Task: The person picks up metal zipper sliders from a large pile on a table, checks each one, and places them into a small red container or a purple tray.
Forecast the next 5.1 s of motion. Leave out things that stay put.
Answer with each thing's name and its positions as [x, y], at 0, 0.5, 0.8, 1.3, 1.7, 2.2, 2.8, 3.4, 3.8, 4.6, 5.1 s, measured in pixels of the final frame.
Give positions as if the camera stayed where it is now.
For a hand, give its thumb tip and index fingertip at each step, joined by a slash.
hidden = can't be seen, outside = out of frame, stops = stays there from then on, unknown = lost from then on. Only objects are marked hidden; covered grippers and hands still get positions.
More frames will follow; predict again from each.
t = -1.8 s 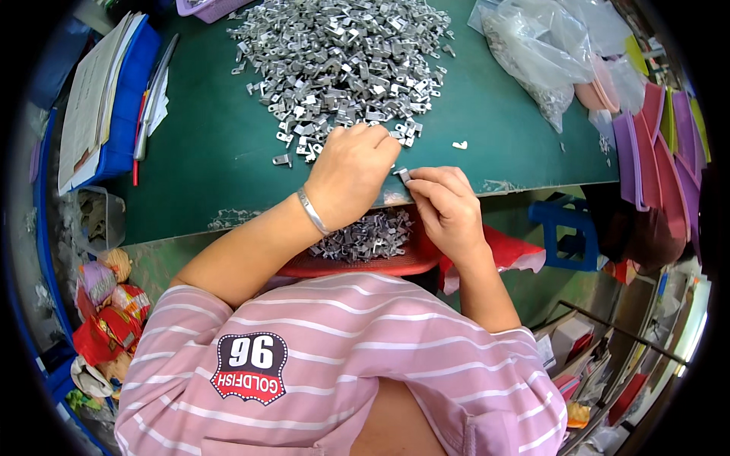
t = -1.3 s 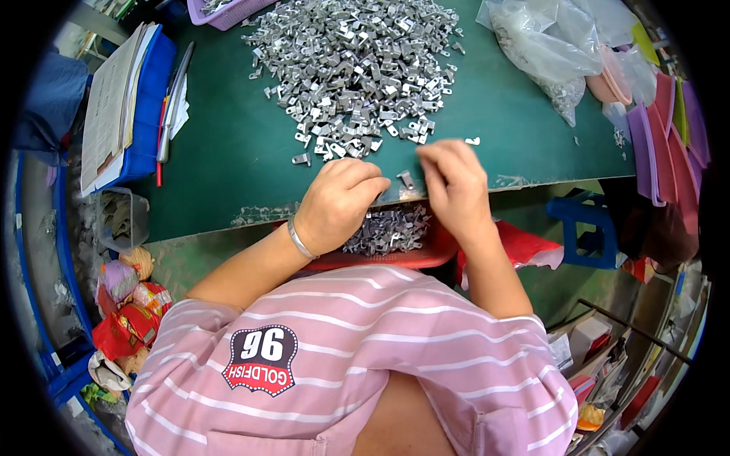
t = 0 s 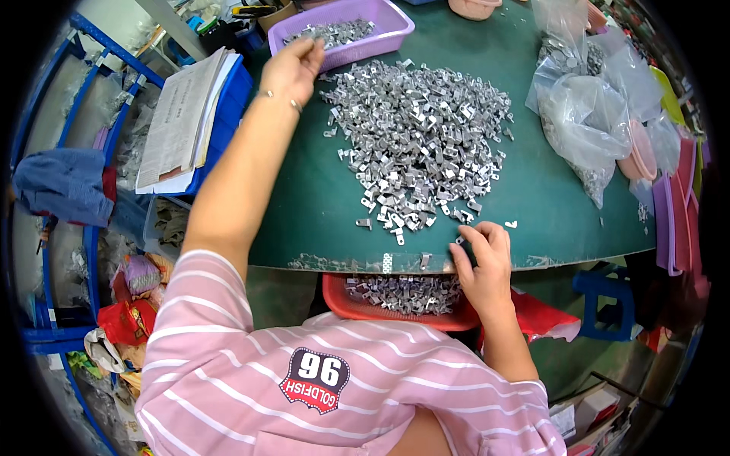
metal zipper slider: [459, 241] [472, 243] [450, 254] [450, 254] [450, 254] hidden hidden hidden hidden hidden hidden
metal zipper slider: hidden [467, 215] [467, 215] [473, 237] [458, 242] [458, 242] hidden hidden hidden hidden hidden
metal zipper slider: hidden hidden hidden [458, 224] [444, 243] hidden hidden hidden hidden hidden hidden
left hand: [310, 39]/[313, 40] [418, 252]/[426, 238] [430, 258]/[436, 248] [450, 229]/[453, 221] [434, 253]/[441, 241] [443, 263]/[445, 247] [448, 250]/[446, 244] [461, 263]/[452, 251] [462, 266]/[453, 260] [458, 255]/[452, 249] [455, 246]/[449, 242]
right hand: [460, 243]/[465, 233] [478, 239]/[477, 234] [462, 242]/[465, 233] [478, 238]/[481, 229] [477, 218]/[481, 209] [477, 225]/[476, 219] [491, 211]/[488, 207] [493, 210]/[490, 207] [484, 216]/[484, 211] [495, 209]/[493, 205] [491, 206]/[489, 203]

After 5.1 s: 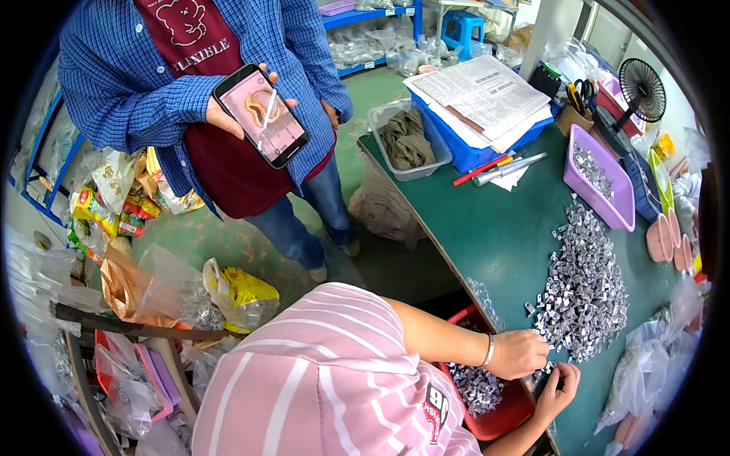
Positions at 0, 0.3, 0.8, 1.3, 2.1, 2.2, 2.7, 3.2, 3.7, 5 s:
left hand: [531, 371]/[530, 366] [531, 372]/[534, 366] [531, 369]/[530, 366] [529, 369]/[531, 365] [521, 362]/[538, 356] [520, 362]/[537, 355] [522, 360]/[540, 354] [526, 358]/[542, 356] [528, 362]/[532, 356] [499, 371]/[522, 363]
right hand: [558, 370]/[560, 367] [558, 370]/[559, 367] [556, 372]/[559, 367] [554, 372]/[558, 367] [532, 378]/[540, 370] [535, 379]/[542, 372] [539, 385]/[544, 381] [544, 372]/[550, 371] [529, 379]/[538, 374] [518, 376]/[531, 367]

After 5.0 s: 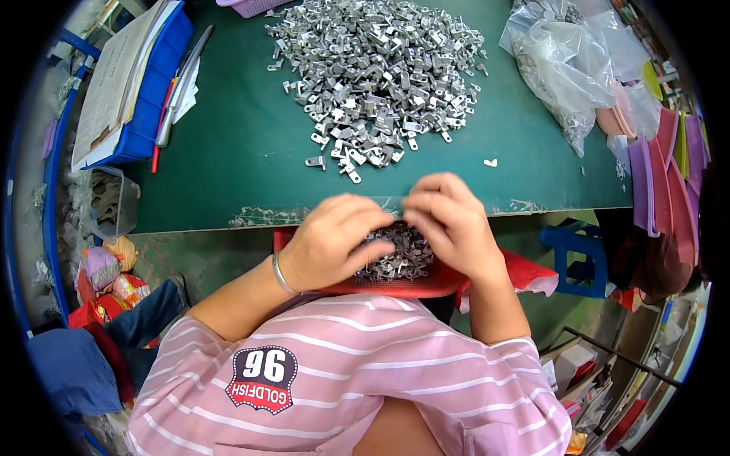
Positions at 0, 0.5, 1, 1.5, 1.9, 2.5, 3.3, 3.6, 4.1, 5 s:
clear plastic bag of metal parts: [565, 75] [565, 75] [565, 75] [565, 75] [565, 75] [565, 75] [565, 75] [565, 75] [534, 87] [520, 84]
metal zipper slider: hidden [408, 183] [415, 179] [390, 208] stops
metal zipper slider: hidden [396, 167] [396, 167] [414, 160] [403, 195] stops
left hand: [380, 236]/[386, 209] [357, 193]/[360, 187] [358, 196]/[361, 187] [346, 201]/[350, 196] [347, 198]/[351, 187] [361, 199]/[351, 173] [340, 185]/[333, 184] [338, 183]/[333, 184] [336, 189]/[332, 190] [360, 185]/[355, 183]
right hand: [408, 215]/[408, 196] [410, 186]/[418, 183] [419, 179]/[424, 167] [424, 166]/[424, 152] [403, 181]/[400, 165] [380, 166]/[382, 160] outside [554, 48]/[589, 40] [548, 87]/[545, 78] [569, 76]/[571, 78]

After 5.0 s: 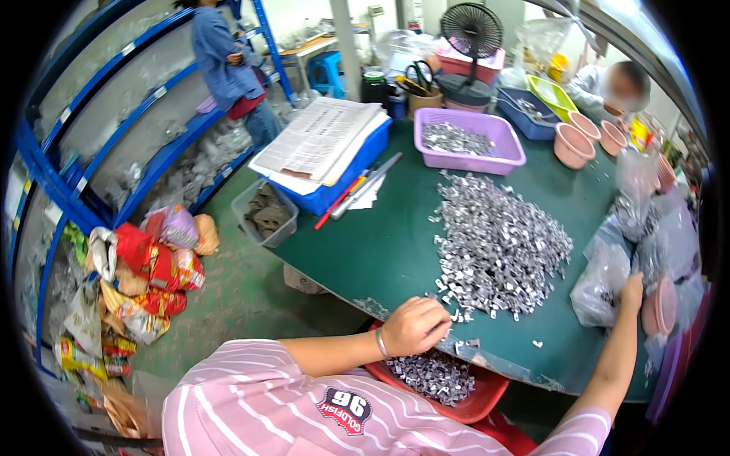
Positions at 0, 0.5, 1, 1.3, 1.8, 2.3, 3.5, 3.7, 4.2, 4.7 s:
clear plastic bag of metal parts: [601, 285] [610, 286] [609, 280] [617, 282] stops
left hand: [452, 325]/[450, 322] [454, 324]/[455, 320] [439, 315]/[442, 312] [441, 313]/[448, 301] [450, 328]/[453, 321] [447, 326]/[454, 317] [447, 323]/[451, 318] [444, 320]/[449, 316] [442, 325]/[455, 307] [440, 322]/[455, 306]
right hand: [641, 279]/[644, 281] [642, 277]/[642, 284] [639, 272]/[640, 279] [644, 276]/[654, 276] [478, 348]/[485, 338] [467, 351]/[472, 349] [484, 333]/[485, 327] [478, 333]/[481, 325] [492, 335]/[495, 331] [479, 341]/[483, 330]

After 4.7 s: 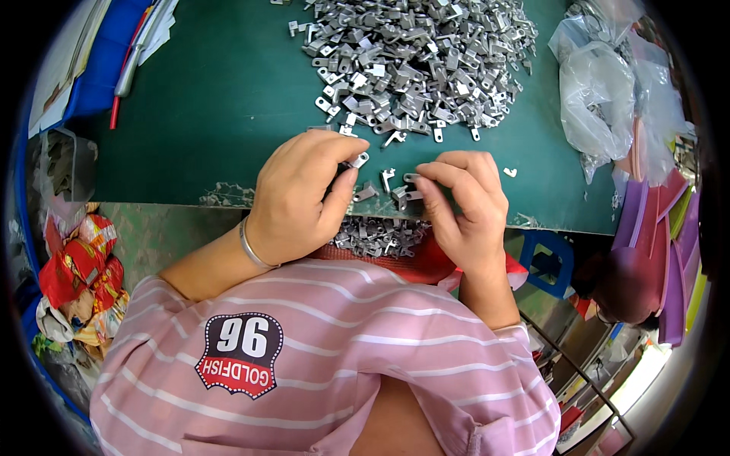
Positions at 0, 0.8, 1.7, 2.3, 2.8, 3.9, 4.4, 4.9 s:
clear plastic bag of metal parts: [597, 103] [597, 103] [597, 103] [597, 103] [597, 103] [562, 89] stops
metal zipper slider: [359, 160] [358, 164] [335, 157] [356, 169] [370, 176] stops
metal zipper slider: hidden hidden hidden [434, 144] [436, 165] [426, 178] stops
left hand: [343, 169]/[360, 141] [347, 175]/[360, 149] [314, 161]/[324, 135] [334, 157]/[345, 130] [356, 175]/[370, 129] [342, 188]/[358, 139] [364, 207]/[374, 172] unknown
right hand: [418, 183]/[421, 167] [424, 174]/[424, 168] [409, 149]/[419, 147] [443, 145]/[440, 140] [437, 165]/[443, 156] [570, 95]/[578, 95] [561, 94]/[576, 89] [565, 98]/[579, 92]

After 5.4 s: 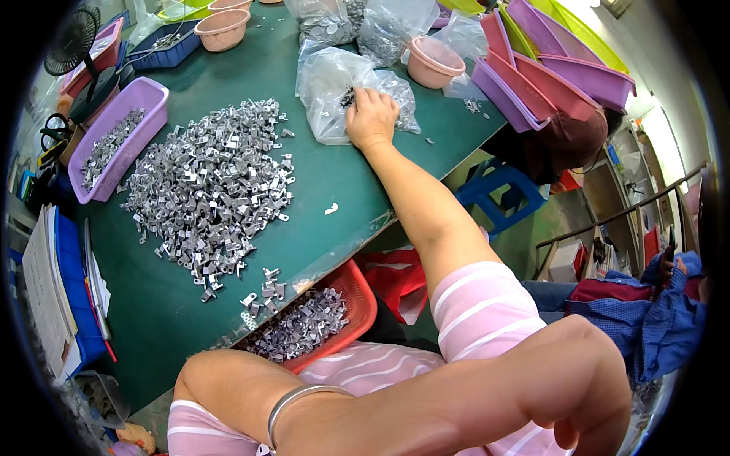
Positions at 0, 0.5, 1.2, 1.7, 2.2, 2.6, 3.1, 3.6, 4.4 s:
metal zipper slider: hidden hidden hidden hidden hidden hidden [255, 252] [288, 288] [276, 294]
metal zipper slider: hidden hidden hidden hidden hidden hidden hidden [251, 298] [268, 307]
left hand: outside/[591, 431] outside/[584, 436] [182, 332]/[223, 280] [234, 331]/[215, 305] [271, 317]/[247, 279] [285, 336]/[276, 319] [240, 298]/[230, 293] [255, 303]/[244, 292] [253, 291]/[245, 286]
right hand: [352, 106]/[355, 91] [351, 106]/[354, 90] [352, 103]/[354, 88] [307, 261]/[286, 243] [294, 305]/[266, 256] [301, 327]/[277, 311] [264, 258]/[257, 249] [294, 285]/[288, 284] [268, 259]/[266, 252]

